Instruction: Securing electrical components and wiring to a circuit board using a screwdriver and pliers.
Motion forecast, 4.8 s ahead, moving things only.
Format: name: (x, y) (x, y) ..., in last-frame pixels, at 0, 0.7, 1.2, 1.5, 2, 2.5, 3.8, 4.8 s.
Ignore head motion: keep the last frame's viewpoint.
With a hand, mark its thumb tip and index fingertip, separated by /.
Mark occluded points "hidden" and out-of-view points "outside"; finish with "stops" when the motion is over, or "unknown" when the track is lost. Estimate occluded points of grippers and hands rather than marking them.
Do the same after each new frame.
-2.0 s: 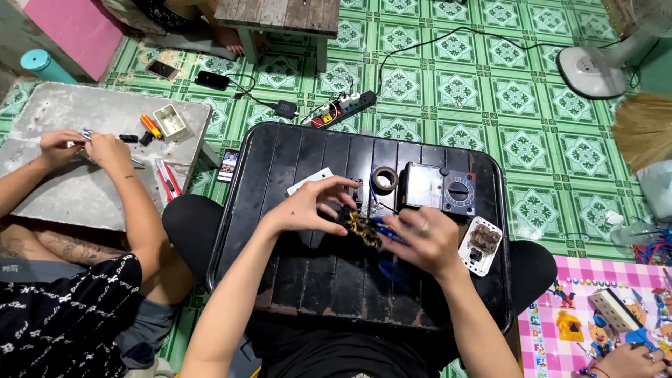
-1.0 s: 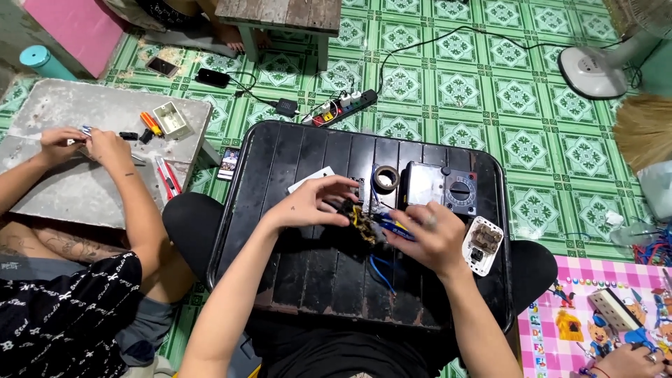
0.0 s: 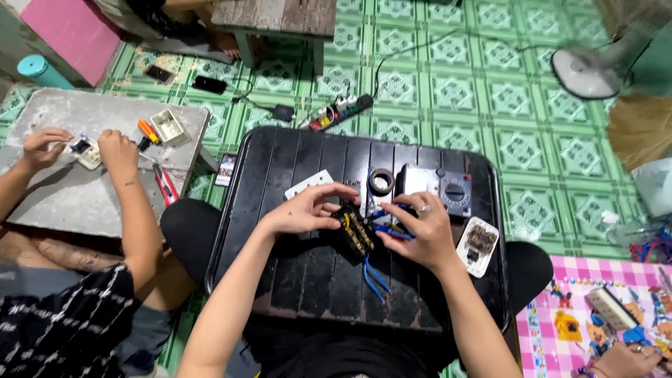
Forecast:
black socket board with blue and yellow wires: (355, 231) (356, 235) (356, 239) (355, 240) (356, 238) (355, 238) (351, 247) (351, 246)
left hand: (342, 227)/(357, 193) (340, 228)/(358, 198) (344, 227)/(355, 210) (344, 226)/(353, 210) (346, 226)/(355, 206) (344, 227)/(355, 206) (344, 227)/(356, 215) (346, 227)/(359, 213)
right hand: (380, 228)/(383, 205) (380, 229)/(383, 212) (380, 231)/(383, 214) (382, 229)/(386, 210) (378, 229)/(379, 210) (378, 229)/(380, 214) (371, 234)/(368, 215) (377, 236)/(376, 221)

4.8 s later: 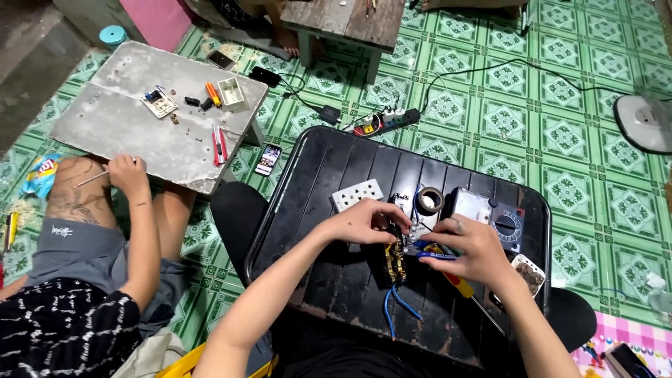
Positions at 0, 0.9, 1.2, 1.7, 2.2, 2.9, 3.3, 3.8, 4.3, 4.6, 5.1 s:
black socket board with blue and yellow wires: (395, 259) (387, 251) (386, 255) (396, 246) (400, 246) (395, 243) (394, 247) (370, 265) (364, 271) stops
blue-handled cutting pliers: (430, 250) (422, 251) (414, 256) (424, 250) (430, 252) (440, 246) (444, 250) (436, 270) (425, 291) (430, 300) (430, 300)
left hand: (393, 240)/(409, 228) (400, 225)/(414, 223) (403, 230)/(412, 226) (396, 217)/(407, 216) (399, 220)/(416, 219) (388, 214)/(412, 218) (396, 245)/(411, 226) (363, 259)/(369, 240) (358, 267)/(358, 248) stops
right hand: (423, 255)/(425, 240) (419, 251)/(429, 238) (423, 259)/(418, 258) (418, 250)/(428, 237) (425, 256)/(434, 242) (433, 246)/(440, 227) (434, 252)/(446, 233) (431, 268)/(447, 251) (418, 296)/(429, 274) (433, 275)/(442, 259) (508, 97)/(517, 74)

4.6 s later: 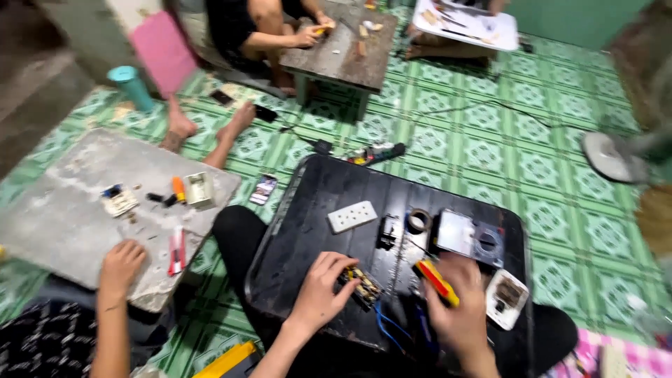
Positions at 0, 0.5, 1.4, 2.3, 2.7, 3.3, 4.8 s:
right hand: (426, 286)/(433, 271) (479, 128)/(486, 110) (434, 160)/(422, 142) (430, 180)/(416, 164) (421, 174)/(415, 153) (235, 225)/(206, 193) (615, 236)/(628, 220)

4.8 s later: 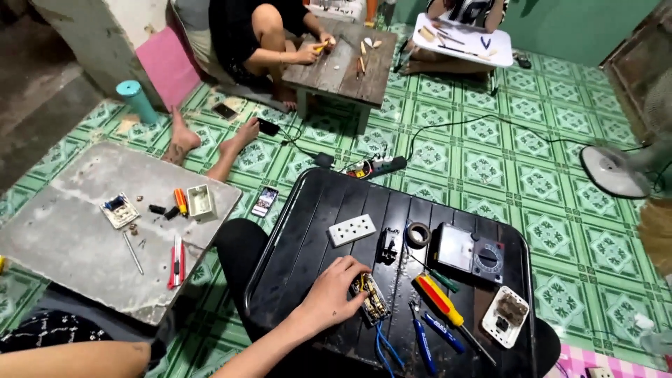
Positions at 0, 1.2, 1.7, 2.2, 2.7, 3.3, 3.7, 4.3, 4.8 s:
black socket board with blue and yellow wires: (372, 298) (395, 298) (395, 300) (390, 296) (393, 303) (390, 298) stops
left hand: (363, 293)/(368, 273) (388, 290)/(393, 276) (392, 295)/(395, 275) (387, 290)/(389, 270) (391, 291)/(390, 270) (388, 293)/(385, 274) (390, 290)/(387, 275) (386, 276)/(386, 275) (388, 271)/(388, 271)
right hand: (614, 250)/(625, 234) outside unknown

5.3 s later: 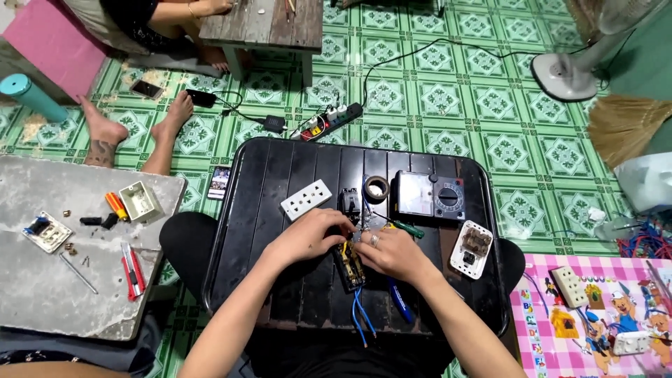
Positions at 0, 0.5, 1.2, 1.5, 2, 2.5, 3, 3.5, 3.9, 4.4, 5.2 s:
black socket board with blue and yellow wires: (349, 266) (349, 269) (351, 267) (352, 266) (351, 268) (353, 271) (352, 270) (353, 264) (354, 267) (351, 266) (363, 277)
blue-handled cutting pliers: (399, 296) (399, 296) (399, 296) (396, 280) (400, 283) (397, 263) (377, 250) hidden hidden hidden hidden
left hand: (343, 240)/(347, 237) (339, 257)/(345, 243) (341, 258)/(343, 242) (338, 251)/(344, 240) (339, 256)/(346, 246) (344, 259)/(348, 246) (345, 260)/(345, 245) (343, 259)/(342, 244) (342, 259)/(342, 244) (340, 259)/(343, 245) (344, 251)/(348, 240)
right hand: (357, 248)/(361, 247) (356, 251)/(357, 250) (383, 260)/(384, 258) (404, 302)/(420, 274) (399, 305)/(413, 275) (394, 265)/(400, 245) (384, 255)/(382, 230) (366, 251)/(367, 233) (369, 244)/(367, 237) (377, 253)/(369, 251) (361, 243)/(361, 246)

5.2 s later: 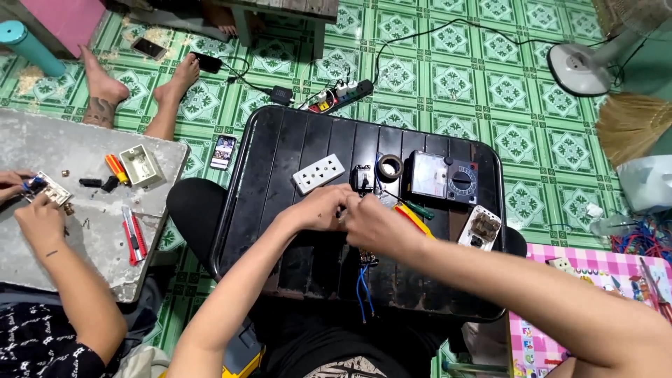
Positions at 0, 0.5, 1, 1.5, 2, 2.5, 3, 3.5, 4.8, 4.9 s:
blue-handled cutting pliers: hidden (393, 219) (388, 218) (415, 233) (401, 250) (410, 264) stops
right hand: (369, 219)/(368, 223) (382, 230)/(388, 214) (385, 223)/(384, 218) (410, 237)/(413, 218) (396, 248)/(411, 230) (424, 191)/(441, 151) (379, 123)/(379, 68) (389, 138)/(386, 98) (371, 238)/(375, 234) (373, 236)/(374, 232)

